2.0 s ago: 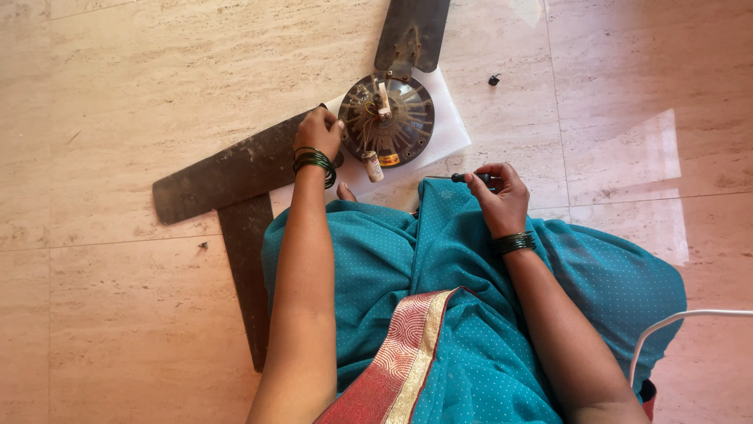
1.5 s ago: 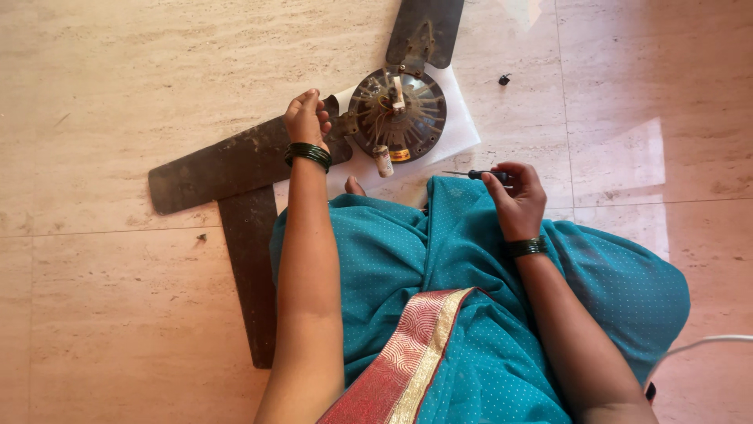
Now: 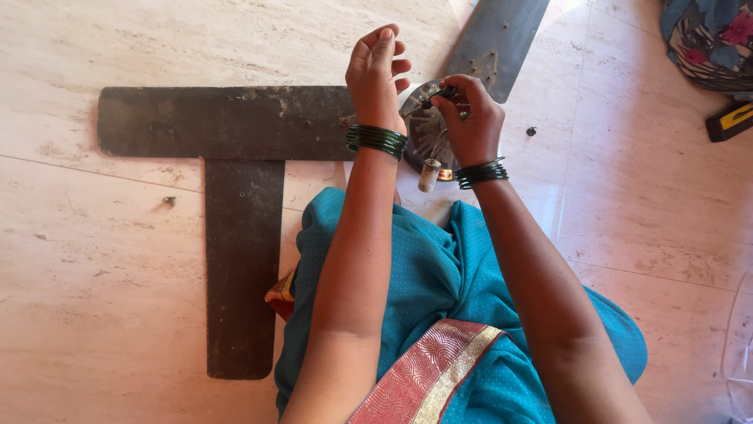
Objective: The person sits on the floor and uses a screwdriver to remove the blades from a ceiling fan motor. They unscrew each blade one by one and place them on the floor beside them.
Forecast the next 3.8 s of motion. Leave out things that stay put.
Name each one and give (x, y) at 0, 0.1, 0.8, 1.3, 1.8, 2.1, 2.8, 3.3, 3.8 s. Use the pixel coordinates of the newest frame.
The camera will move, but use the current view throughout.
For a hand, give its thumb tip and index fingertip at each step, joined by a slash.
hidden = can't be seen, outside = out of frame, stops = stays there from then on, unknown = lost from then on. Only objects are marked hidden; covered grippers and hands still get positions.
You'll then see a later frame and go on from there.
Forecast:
small black-handled screwdriver: (438, 95) (437, 96) (433, 96) (426, 101) (417, 108) (406, 111) (414, 106) (414, 104) (424, 99)
right hand: (436, 97)/(448, 80) (436, 98)/(446, 81) (431, 99)/(440, 81) (437, 91)/(434, 86) (427, 121)/(416, 97) (403, 121)/(401, 101) (413, 100)/(422, 94) (413, 101)/(414, 90) (418, 99)/(426, 89)

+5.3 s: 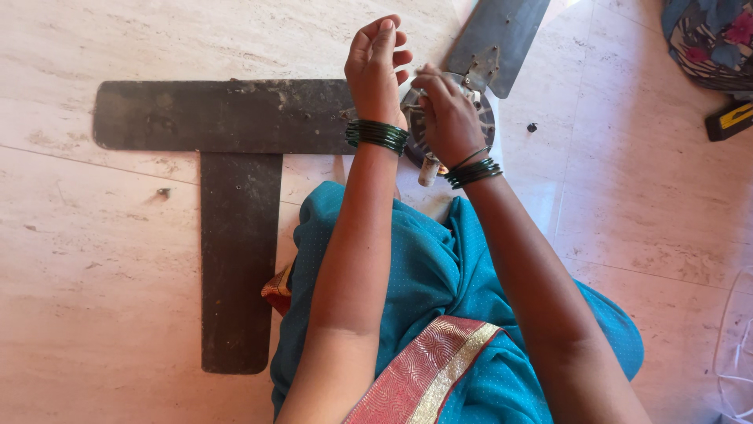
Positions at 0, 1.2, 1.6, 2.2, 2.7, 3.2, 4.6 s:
small black-handled screwdriver: (419, 92) (553, 226) (566, 195) (554, 200) (549, 200) stops
left hand: (388, 25)/(395, 20) (435, 43)/(425, 51) (427, 82)/(419, 76) (420, 77)/(411, 70) (426, 67)/(410, 60) (429, 67)/(412, 56) (431, 62)/(409, 60)
right hand: (423, 94)/(416, 82) (560, 225)/(577, 217) (564, 202)/(578, 195) (547, 199)/(561, 191) (541, 200)/(555, 191) stops

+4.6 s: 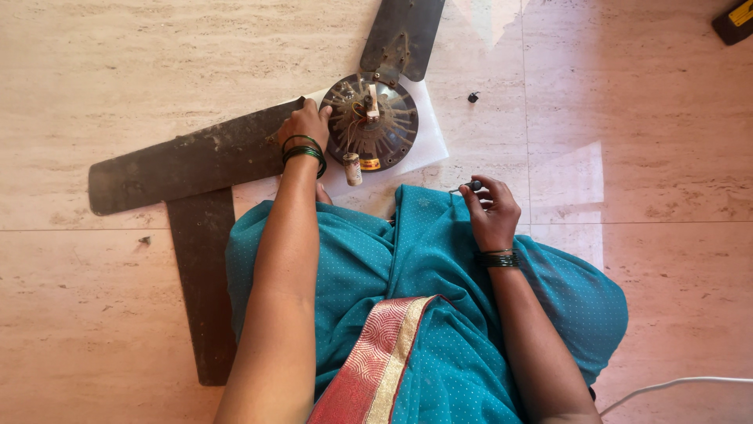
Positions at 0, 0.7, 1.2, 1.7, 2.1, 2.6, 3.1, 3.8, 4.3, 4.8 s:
left hand: (329, 108)/(314, 113) (329, 110)/(309, 111) (328, 108)/(314, 108) (329, 106)/(320, 106) (330, 103)/(321, 106) (330, 114)/(316, 102) (338, 110)/(314, 106) (332, 109)/(316, 105) (323, 79)/(316, 97) (286, 78)/(299, 93)

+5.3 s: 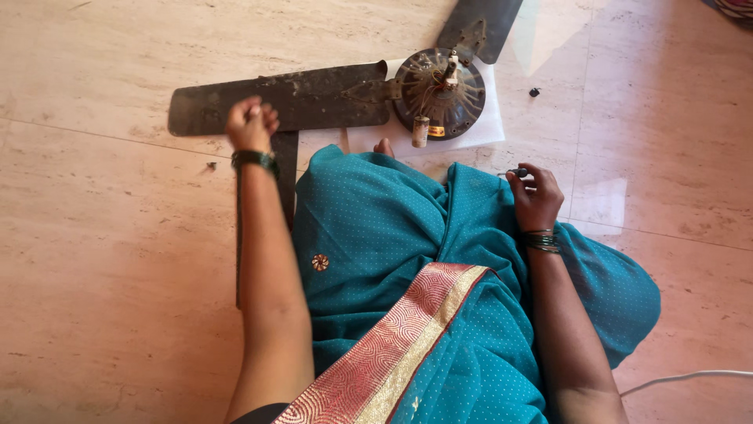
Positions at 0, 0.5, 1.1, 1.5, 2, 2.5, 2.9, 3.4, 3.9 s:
small black-handled screwdriver: (518, 173) (514, 173) (516, 175) (519, 174) (545, 167) (600, 149) (603, 142) (593, 141) (578, 145)
small metal screws: (212, 166) (212, 166) (211, 183) (241, 155) (421, 127) hidden hidden hidden (515, 152)
left hand: (257, 108)/(257, 101) (225, 176)/(204, 175) (218, 175)/(218, 177) (216, 143)/(228, 153) (397, 109)/(399, 110) (479, 164)/(485, 164) (516, 162)/(517, 162) (516, 167)/(525, 159) (442, 137)/(439, 131)
right hand: (509, 174)/(521, 164) (505, 176)/(517, 166) (507, 177)/(517, 168) (508, 175)/(519, 168) (533, 166)/(545, 160) (598, 147)/(608, 143) (604, 143)/(613, 140) (595, 140)/(603, 138) (581, 142)/(590, 140)

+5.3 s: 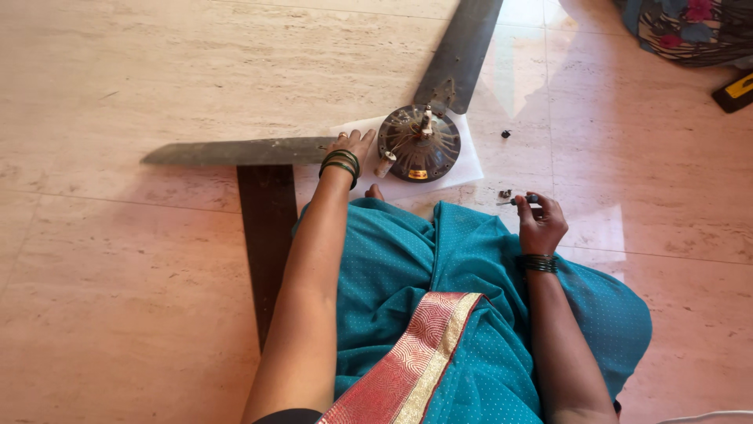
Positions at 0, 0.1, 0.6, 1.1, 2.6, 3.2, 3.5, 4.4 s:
small black-handled screwdriver: (525, 200) (522, 201) (515, 196) (514, 195) (509, 193) stops
dark brown fan blade: (253, 152) (244, 145) (220, 172) (214, 195) (207, 203) (239, 300) (261, 285) (245, 251)
left hand: (355, 167)/(373, 128) (341, 167)/(362, 140) (270, 240)/(294, 217) (259, 273)/(280, 244) (235, 254)/(239, 263) (273, 236)/(273, 228) (265, 283)/(228, 277) (279, 257)/(233, 245)
right hand: (519, 196)/(529, 194) (517, 197)/(527, 194) (510, 194)/(521, 191) (509, 191)/(520, 190) (505, 189)/(515, 185) stops

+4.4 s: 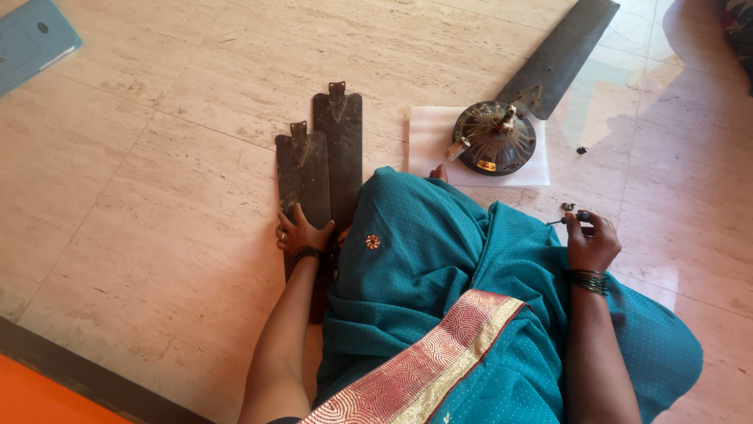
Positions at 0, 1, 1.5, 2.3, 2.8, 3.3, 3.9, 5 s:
small black-handled screwdriver: (573, 218) (573, 218) (570, 220) (566, 225) (556, 220) (547, 212) (545, 211) (520, 177)
dark brown fan blade: (304, 212) (303, 186) (236, 220) (198, 223) stops
dark brown fan blade: (344, 183) (342, 162) (275, 184) (233, 205) stops
left hand: (333, 225)/(296, 203) (357, 190)/(358, 173) (291, 213)/(286, 198) (346, 167)/(331, 149) (457, 143)/(445, 133) (457, 136)/(446, 146) (460, 126)/(445, 137) (521, 128)/(516, 113)
right hand: (571, 213)/(582, 212) (568, 214)/(580, 213) (565, 217)/(577, 214) (555, 224)/(566, 222) (544, 221)/(554, 218) (537, 213)/(543, 215) (537, 211)/(542, 212) (513, 178)/(529, 161)

